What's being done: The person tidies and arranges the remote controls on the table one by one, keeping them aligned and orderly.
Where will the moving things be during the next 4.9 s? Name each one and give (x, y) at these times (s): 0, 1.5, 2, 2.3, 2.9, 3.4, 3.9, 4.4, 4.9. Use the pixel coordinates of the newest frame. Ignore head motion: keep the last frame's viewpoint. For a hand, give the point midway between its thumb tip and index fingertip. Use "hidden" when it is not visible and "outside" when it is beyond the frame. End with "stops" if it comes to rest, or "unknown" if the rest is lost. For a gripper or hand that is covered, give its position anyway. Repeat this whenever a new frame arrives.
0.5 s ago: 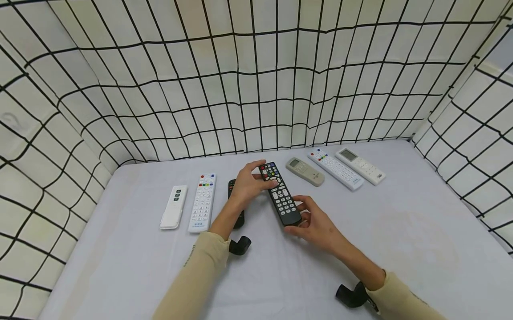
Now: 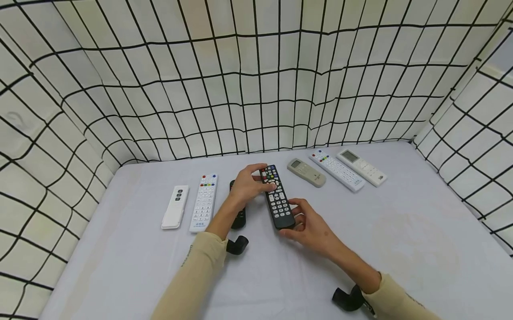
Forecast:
long black remote with white buttons: (277, 196) (269, 204) stops
right hand: (274, 215) (264, 223) (262, 224) (262, 224) (262, 223) (262, 222) (262, 223) (263, 221) (283, 203)

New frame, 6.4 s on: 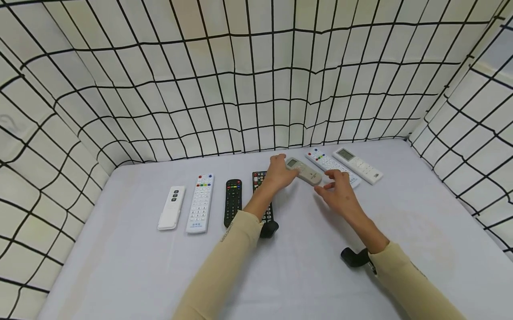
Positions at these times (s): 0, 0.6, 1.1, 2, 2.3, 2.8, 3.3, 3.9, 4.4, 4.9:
small beige remote with display: (304, 171) (304, 171) (304, 170) (306, 174) (306, 176) (304, 178) (302, 183) (300, 188) (299, 191) (297, 196)
left hand: (281, 162) (281, 162) (280, 163) (283, 166) (285, 166) (288, 169) (289, 172) (288, 178) (288, 181) (286, 185)
right hand: (311, 180) (310, 181) (309, 181) (307, 183) (305, 186) (301, 189) (298, 195) (296, 201) (295, 205) (292, 209)

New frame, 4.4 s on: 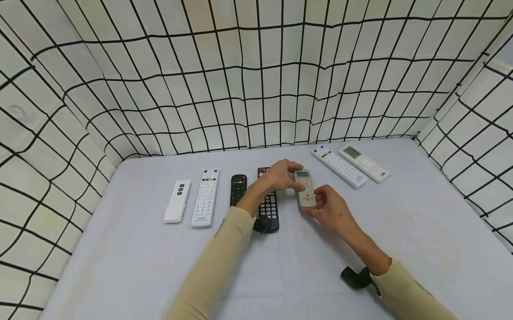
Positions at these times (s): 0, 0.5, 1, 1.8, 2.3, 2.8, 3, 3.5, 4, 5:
left hand: (294, 178) (292, 182) (290, 183) (290, 183) (294, 168) (300, 161) (301, 159) (301, 156) stops
right hand: (300, 202) (297, 206) (296, 208) (296, 207) (314, 192) (333, 185) (338, 185) (345, 184) stops

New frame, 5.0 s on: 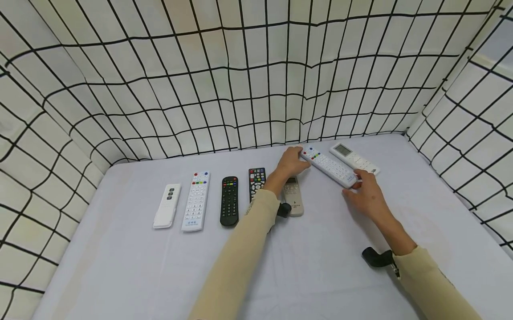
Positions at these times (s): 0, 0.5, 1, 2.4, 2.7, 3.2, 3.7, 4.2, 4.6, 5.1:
long white remote with colored buttons: (329, 166) (328, 169) (328, 172) (327, 188) (327, 189) stops
left hand: (295, 155) (296, 157) (302, 155) (308, 167) (308, 169) (308, 171) (307, 171) (307, 170) (308, 165) (315, 160)
right hand: (339, 181) (336, 185) (331, 190) (323, 208) (322, 211) (321, 213) (320, 213) (320, 209) (333, 191) (349, 184)

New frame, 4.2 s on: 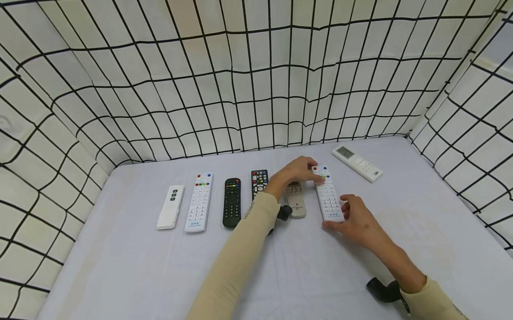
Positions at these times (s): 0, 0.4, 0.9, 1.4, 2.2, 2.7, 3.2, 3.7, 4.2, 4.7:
white remote with display: (358, 164) (358, 164) (358, 164) (358, 164) (358, 165) (359, 165) (359, 168) (358, 170) (360, 175) (361, 182)
left hand: (310, 171) (310, 167) (317, 161) (319, 158) (327, 157) (331, 156) (331, 157) (332, 158) (337, 164) (341, 170)
right hand: (322, 211) (336, 193) (351, 186) (361, 181) (364, 179) (365, 177) (363, 179) (361, 185) (359, 192) (359, 202)

